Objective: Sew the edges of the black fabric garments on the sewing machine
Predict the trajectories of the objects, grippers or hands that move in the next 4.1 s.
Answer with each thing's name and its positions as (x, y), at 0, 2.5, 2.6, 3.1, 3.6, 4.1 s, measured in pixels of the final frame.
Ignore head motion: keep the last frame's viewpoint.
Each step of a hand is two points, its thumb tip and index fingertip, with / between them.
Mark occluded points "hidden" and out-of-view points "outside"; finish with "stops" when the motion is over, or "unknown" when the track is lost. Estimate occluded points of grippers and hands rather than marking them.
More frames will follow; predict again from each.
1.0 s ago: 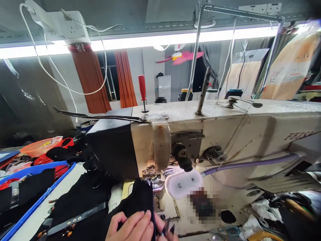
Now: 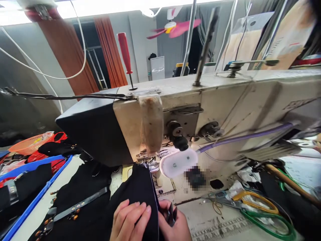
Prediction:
black fabric piece: (136, 193) hidden hidden hidden (137, 183) (139, 189)
small thread snips: (171, 214) hidden hidden hidden hidden (162, 180)

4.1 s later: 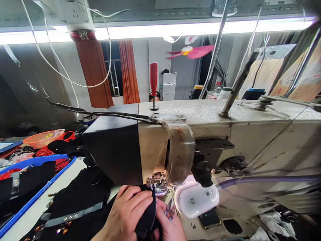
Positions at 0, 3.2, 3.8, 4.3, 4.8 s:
black fabric piece: (142, 214) (129, 206) (135, 215) (136, 217) (137, 215)
small thread snips: (169, 210) hidden (173, 213) (161, 195) (159, 192)
left hand: (142, 212)/(153, 200) (149, 204)/(154, 200) (148, 198)/(153, 197) (150, 196)/(153, 196) (149, 196)/(153, 195)

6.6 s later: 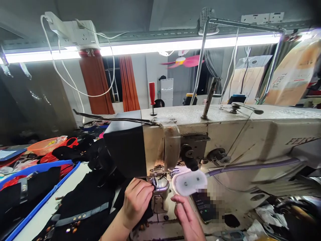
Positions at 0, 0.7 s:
black fabric piece: (138, 208) (136, 222)
left hand: (150, 188)/(154, 191) (140, 217)/(138, 209)
right hand: (178, 204)/(170, 201) (146, 212)/(146, 216)

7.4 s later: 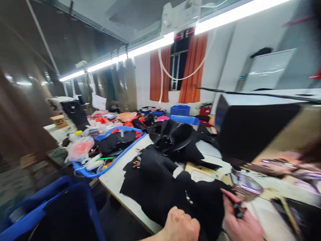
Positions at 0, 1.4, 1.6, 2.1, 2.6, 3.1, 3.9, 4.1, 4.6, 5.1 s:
black fabric piece: (196, 201) (212, 215) (218, 218) (220, 218) (228, 221) (231, 222) (229, 227) (230, 227) (228, 225) (228, 222)
small thread snips: (238, 210) hidden hidden hidden hidden outside (265, 237) (267, 237) outside outside
left hand: outside/(195, 234) (221, 195)/(217, 191) (227, 199)/(221, 194) (229, 201)/(224, 195) (230, 199)/(227, 201) (229, 202)/(229, 204) (232, 205)/(229, 207) (230, 203)/(228, 206) (226, 202)/(225, 203) (227, 202)/(225, 202)
right hand: (224, 196)/(224, 192) (243, 206)/(231, 201) (236, 204)/(226, 203) (236, 201)/(230, 210) (287, 192)/(283, 189) (279, 212)/(269, 208) (238, 220)/(242, 225) (242, 219)/(240, 225) (244, 219)/(240, 224) (246, 220)/(242, 229)

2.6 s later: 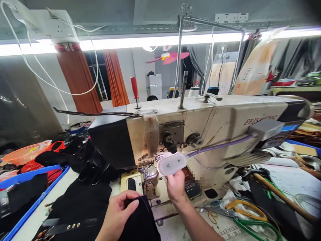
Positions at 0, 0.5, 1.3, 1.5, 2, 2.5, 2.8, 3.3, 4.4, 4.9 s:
black fabric piece: (139, 222) (141, 222) (137, 232) (138, 232) (136, 231) (136, 229) (136, 229) (138, 231) (141, 197) (140, 196)
small thread snips: hidden (174, 192) (158, 213) (158, 211) (159, 215) (158, 216) (159, 216) (159, 204) (164, 186) hidden
left hand: (138, 199)/(139, 200) (139, 201)/(140, 202) (138, 205)/(136, 210) (137, 204)/(137, 208) (134, 206)/(134, 208) (134, 206)/(133, 208) (136, 206)/(134, 207) (138, 204)/(131, 199) (144, 172)/(148, 172) unknown
right hand: (162, 164)/(162, 163) (161, 183)/(158, 184) (144, 215)/(146, 217) (144, 213)/(146, 218) (146, 211)/(145, 218) (145, 212)/(147, 221) (146, 212)/(149, 219) (141, 202)/(139, 206) (151, 179)/(150, 178) unknown

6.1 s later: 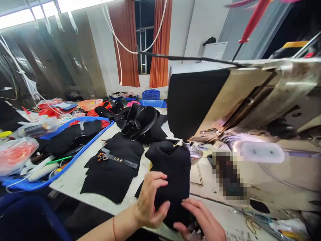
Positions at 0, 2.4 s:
black fabric piece: (170, 177) (175, 170)
small thread snips: (195, 231) (206, 186)
left hand: (165, 199)/(168, 182) (165, 183)/(188, 170)
right hand: (180, 217)/(185, 206) (194, 173)/(184, 168)

